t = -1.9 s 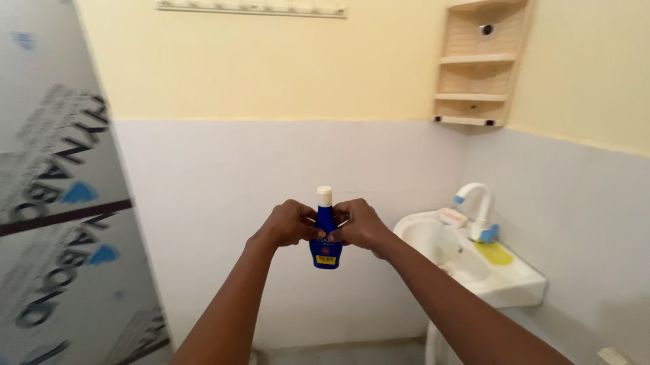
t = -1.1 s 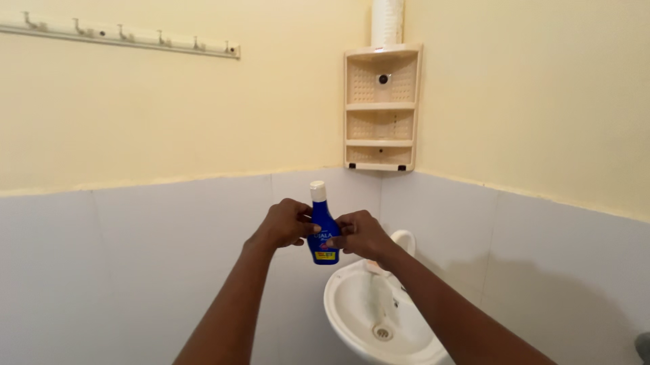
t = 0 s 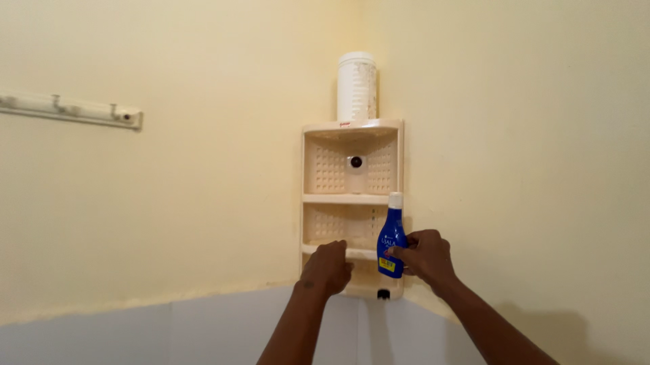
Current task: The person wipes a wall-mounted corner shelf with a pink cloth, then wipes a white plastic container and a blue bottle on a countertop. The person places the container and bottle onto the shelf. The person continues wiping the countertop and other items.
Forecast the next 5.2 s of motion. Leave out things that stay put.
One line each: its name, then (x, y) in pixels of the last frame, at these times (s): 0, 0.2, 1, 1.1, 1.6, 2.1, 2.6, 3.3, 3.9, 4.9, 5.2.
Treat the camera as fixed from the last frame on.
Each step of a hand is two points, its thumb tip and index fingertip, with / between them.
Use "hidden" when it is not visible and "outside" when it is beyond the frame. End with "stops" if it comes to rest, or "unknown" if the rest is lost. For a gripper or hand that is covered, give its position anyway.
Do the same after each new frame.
blue bottle with white cap: (392, 239) (389, 229) (371, 169) (368, 167) (369, 168) (369, 172) stops
left hand: (351, 265)/(341, 254) (346, 248)/(338, 234) (366, 182)/(355, 185) (365, 178)/(356, 183) (363, 192)/(365, 185) (369, 196)/(358, 187) (372, 233)/(358, 177) (366, 242)/(355, 183) (366, 261)/(346, 212) (340, 305)/(313, 279) (330, 334)/(291, 311)
right hand: (389, 251)/(399, 248) (387, 241)/(397, 240) (371, 172)/(379, 179) (368, 172)/(376, 178) (363, 186)/(377, 178) (362, 185)/(376, 182) (367, 198)/(372, 188) (374, 227)/(376, 191) (363, 246)/(372, 203) (349, 285)/(361, 280) (327, 309)/(335, 295)

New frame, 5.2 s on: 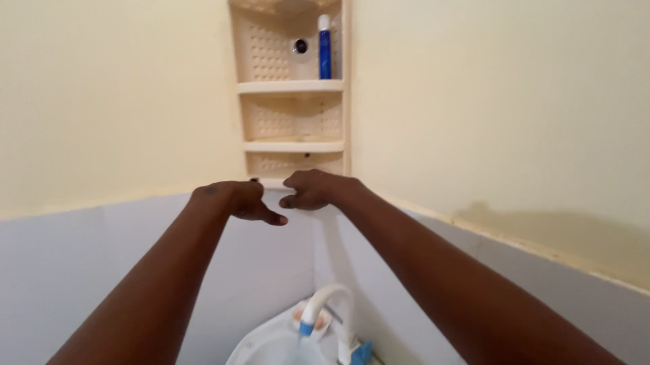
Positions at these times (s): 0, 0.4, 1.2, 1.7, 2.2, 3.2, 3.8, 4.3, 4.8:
left hand: (284, 227)/(248, 209) (246, 292)/(209, 262) outside unknown
right hand: (283, 205)/(294, 194) (238, 265)/(242, 236) outside unknown

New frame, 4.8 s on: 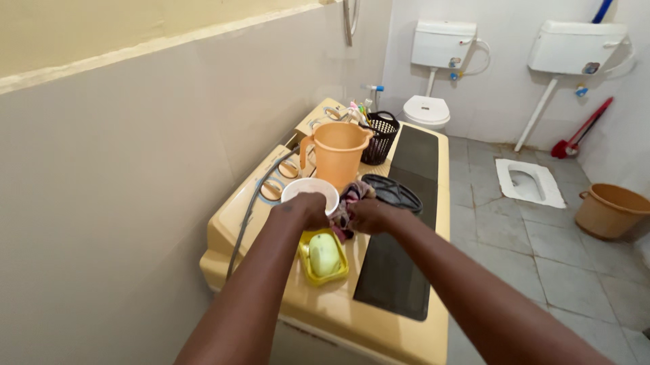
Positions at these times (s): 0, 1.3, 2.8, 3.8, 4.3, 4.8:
pink patterned cloth: (348, 207) (335, 199) (282, 201) (313, 158) (322, 178) (339, 151)
small pale bottle with green label: hidden (297, 246) (268, 169) (289, 175) (298, 143) (312, 155)
left hand: (330, 231)/(315, 216) (302, 243)/(288, 205) (295, 159)/(285, 153) (296, 149)/(286, 146) (316, 136)/(296, 139) (313, 128)/(315, 138)
right hand: (351, 227)/(355, 220) (338, 183)/(335, 179) (288, 198)/(292, 186) (307, 155)/(312, 139) (311, 181)/(322, 160) (319, 152)/(321, 127)

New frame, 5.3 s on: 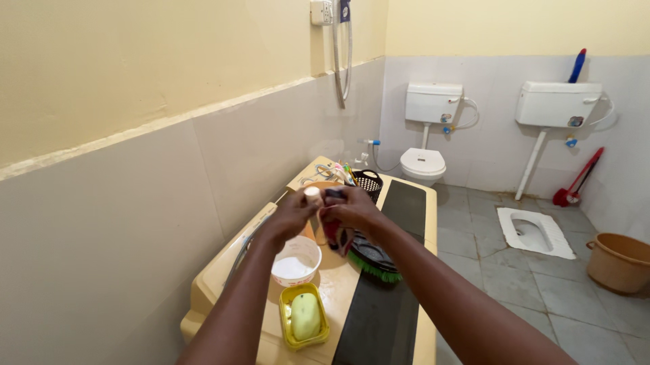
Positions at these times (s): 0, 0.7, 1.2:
pink patterned cloth: (336, 221) (333, 241) (341, 210)
left hand: (320, 198)/(319, 193) (333, 189)/(327, 184) (329, 202)/(321, 208)
right hand: (327, 218)/(326, 204) (320, 222)/(317, 208) (325, 186)/(329, 181)

